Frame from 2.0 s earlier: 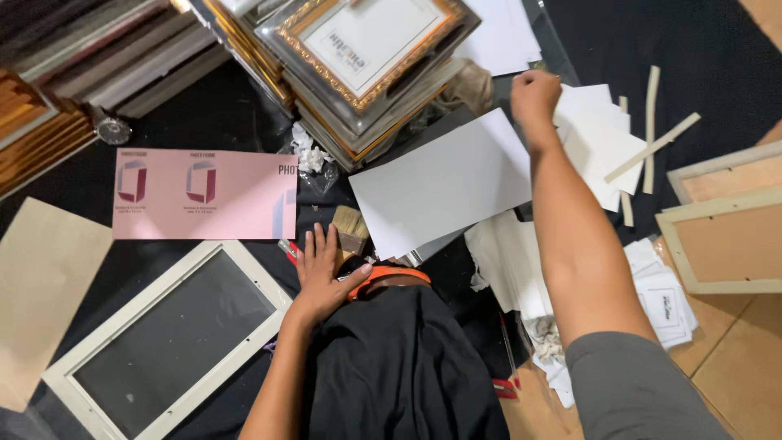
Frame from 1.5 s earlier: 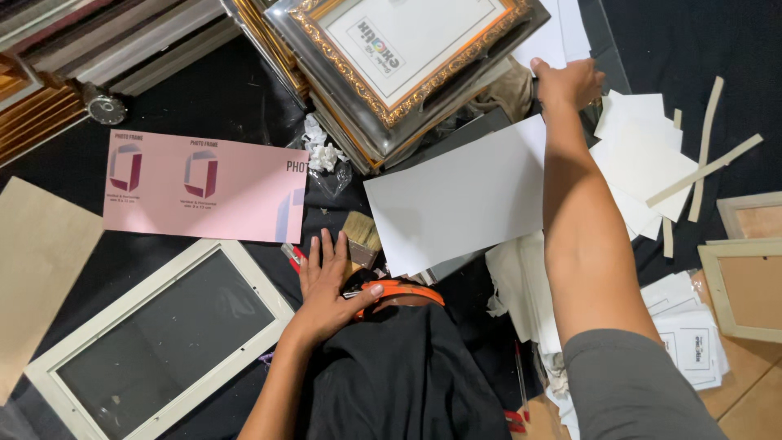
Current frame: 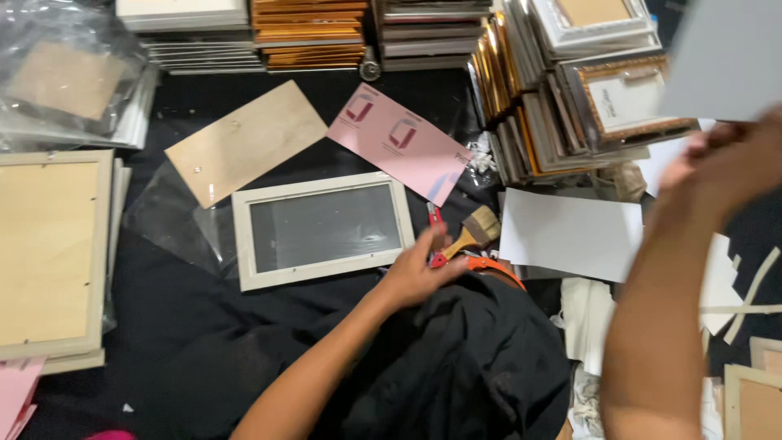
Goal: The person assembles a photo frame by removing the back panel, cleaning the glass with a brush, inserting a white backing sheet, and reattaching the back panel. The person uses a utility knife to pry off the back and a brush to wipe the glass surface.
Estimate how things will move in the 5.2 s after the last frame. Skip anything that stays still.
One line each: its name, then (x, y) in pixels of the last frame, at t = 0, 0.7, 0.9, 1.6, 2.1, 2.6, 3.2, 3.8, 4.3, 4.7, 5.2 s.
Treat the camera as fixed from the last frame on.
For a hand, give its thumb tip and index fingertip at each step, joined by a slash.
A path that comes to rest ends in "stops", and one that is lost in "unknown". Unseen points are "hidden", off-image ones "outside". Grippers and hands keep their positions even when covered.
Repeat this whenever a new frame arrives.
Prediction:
white backing sheet: (727, 59) (291, 172) (301, 201) (315, 219) (316, 223) (316, 220) (317, 223) (323, 221) (320, 221) (306, 221) (312, 222)
left hand: (465, 268)/(448, 228) (155, 208)/(199, 194) (207, 203)/(213, 204) (246, 235)/(246, 227) (243, 237)/(240, 230) (241, 234)/(242, 226) (244, 243)/(244, 226) (258, 245)/(252, 226) (251, 232)/(247, 231) (227, 229)/(227, 219) (229, 235)/(233, 219)
right hand: (760, 120)/(761, 115) (391, 152)/(389, 148) (387, 156)/(385, 151) (393, 197)/(394, 190) (395, 209)/(399, 201) (382, 195)/(389, 177) (367, 209)/(372, 181) (380, 224)/(390, 185) (375, 223)/(387, 185) (376, 207)/(393, 205) (364, 207)/(387, 182)

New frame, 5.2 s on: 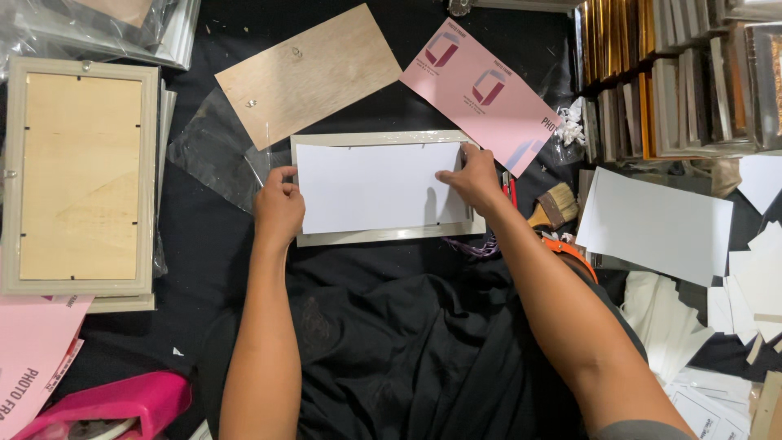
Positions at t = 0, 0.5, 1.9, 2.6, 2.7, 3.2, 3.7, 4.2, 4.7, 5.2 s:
white backing sheet: (381, 187) (368, 182) (377, 167) (375, 162) (376, 161) (386, 159) (388, 184) stops
left hand: (292, 194)/(294, 174) (293, 184)/(292, 169) (283, 186)/(278, 175) (290, 183)/(283, 172) (290, 184)/(283, 173) (302, 181)/(297, 170) (307, 190)/(303, 184) (309, 199)/(299, 193) (297, 190)/(286, 171) (300, 189)/(293, 177)
right hand: (440, 176)/(465, 148) (447, 162)/(462, 156) (455, 136)/(455, 124) (460, 130)/(459, 121) (461, 129)/(459, 120) (473, 163)/(469, 150) (480, 187)/(474, 181) (468, 191)/(477, 186) (434, 188)/(443, 146) (441, 193)/(456, 141)

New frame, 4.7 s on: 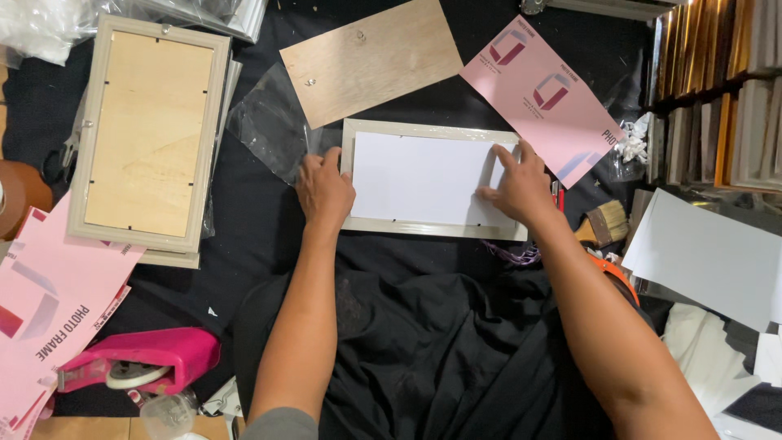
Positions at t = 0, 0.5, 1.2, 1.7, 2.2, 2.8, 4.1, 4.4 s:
left hand: (345, 174)/(337, 154) (348, 173)/(342, 160) (360, 183)/(354, 175) (354, 180)/(330, 178) (353, 180)/(332, 179) (347, 180)/(335, 181) (423, 227)/(414, 181) (423, 226)/(415, 181)
right hand: (481, 190)/(497, 148) (488, 195)/(511, 145) (514, 197)/(517, 162) (520, 192)/(514, 168) (466, 178)/(471, 146) (370, 161)/(371, 143) (482, 180)/(499, 144) (484, 168)/(490, 146)

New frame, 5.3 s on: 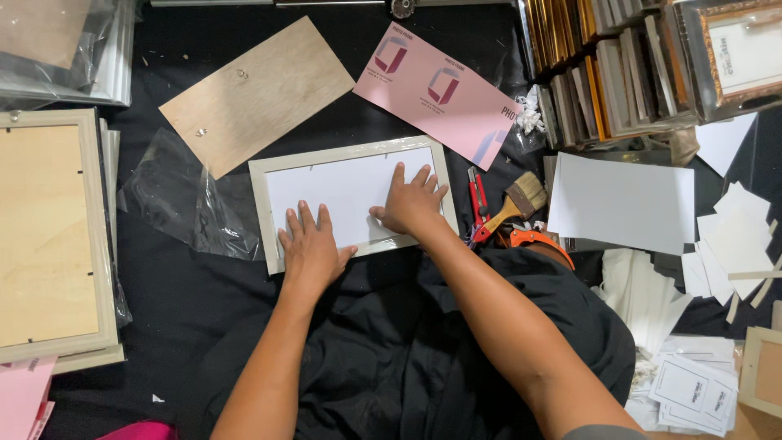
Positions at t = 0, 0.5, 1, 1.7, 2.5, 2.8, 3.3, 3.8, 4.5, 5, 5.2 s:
clear plastic film: (189, 198) (189, 198) (189, 198) (234, 180) (353, 202) (362, 198) (360, 202) (358, 201) stops
left hand: (355, 252)/(321, 209) (355, 253)/(321, 208) (186, 207)/(145, 233) (247, 186)/(243, 186) (393, 236)/(383, 219) (392, 255)/(382, 217) (301, 202)/(279, 181) (271, 214)/(251, 216) (347, 226)/(335, 189) (374, 248)/(362, 204) (372, 246)/(361, 204)
right hand: (373, 211)/(404, 168) (376, 209)/(405, 167) (376, 175)/(393, 132) (381, 186)/(395, 166) (416, 186)/(411, 179) (430, 180)/(443, 172) (440, 190)/(452, 188) (419, 197)/(457, 185) (414, 201)/(444, 176) (405, 216)/(401, 195) (405, 265)/(400, 226)

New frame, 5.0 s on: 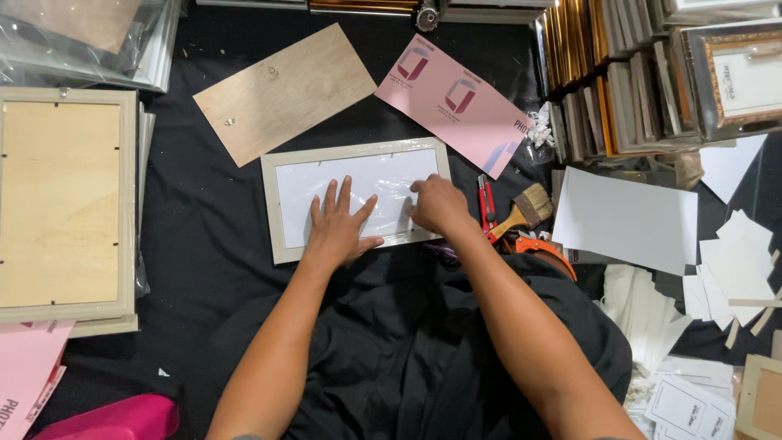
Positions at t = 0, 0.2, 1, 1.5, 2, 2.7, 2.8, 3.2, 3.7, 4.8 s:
wooden back panel: (285, 94) (285, 94) (285, 94) (285, 94) (285, 94) (285, 94) (285, 94) (285, 94) (293, 85) (360, 104)
pink printed card: (453, 105) (453, 105) (453, 105) (453, 105) (452, 102) (449, 97) (466, 96) (479, 95) (487, 101) (487, 101)
left hand: (383, 241)/(374, 199) (381, 239)/(374, 198) (391, 251)/(385, 210) (378, 227)/(370, 187) (293, 178)/(258, 153) (283, 176)/(249, 166) (276, 172)/(246, 168) (271, 131)/(228, 144) (268, 127)/(213, 139) (227, 194)/(296, 159)
right hand: (415, 214)/(412, 194) (411, 261)/(409, 224) (414, 237)/(410, 188) (441, 196)/(441, 174) (484, 158)/(503, 157) (493, 159)/(496, 158) (509, 151)/(509, 155) (525, 115)/(532, 115) (499, 110)/(504, 103) (428, 143)/(419, 125)

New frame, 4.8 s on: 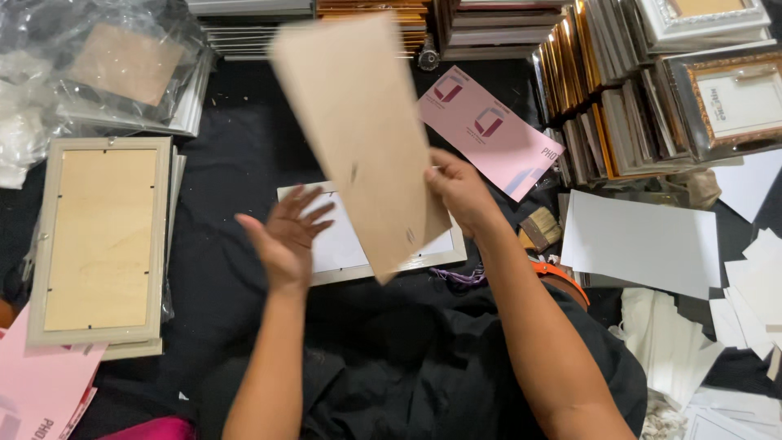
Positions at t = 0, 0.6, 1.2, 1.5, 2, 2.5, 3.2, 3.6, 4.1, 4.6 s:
wooden back panel: (360, 141) (310, 171) (249, 183) (289, 193) (298, 230) (302, 230) (328, 237) (327, 233) (341, 230) (346, 229)
left hand: (240, 224)/(303, 191) (237, 196)/(230, 195) (182, 217)/(173, 208) (220, 205)/(210, 198) (236, 228)/(228, 225) (255, 241)/(218, 241) (285, 254)/(244, 259) (283, 250)/(244, 248) (294, 246)/(261, 247) (301, 242)/(258, 236)
right hand: (423, 173)/(415, 157) (407, 175)/(408, 162) (435, 208)/(463, 204) (417, 200)/(441, 194) (418, 226)/(457, 205) (421, 225)/(457, 203) (422, 225)/(458, 204) (422, 225)/(458, 204) (422, 224)/(458, 205) (413, 223)/(456, 206)

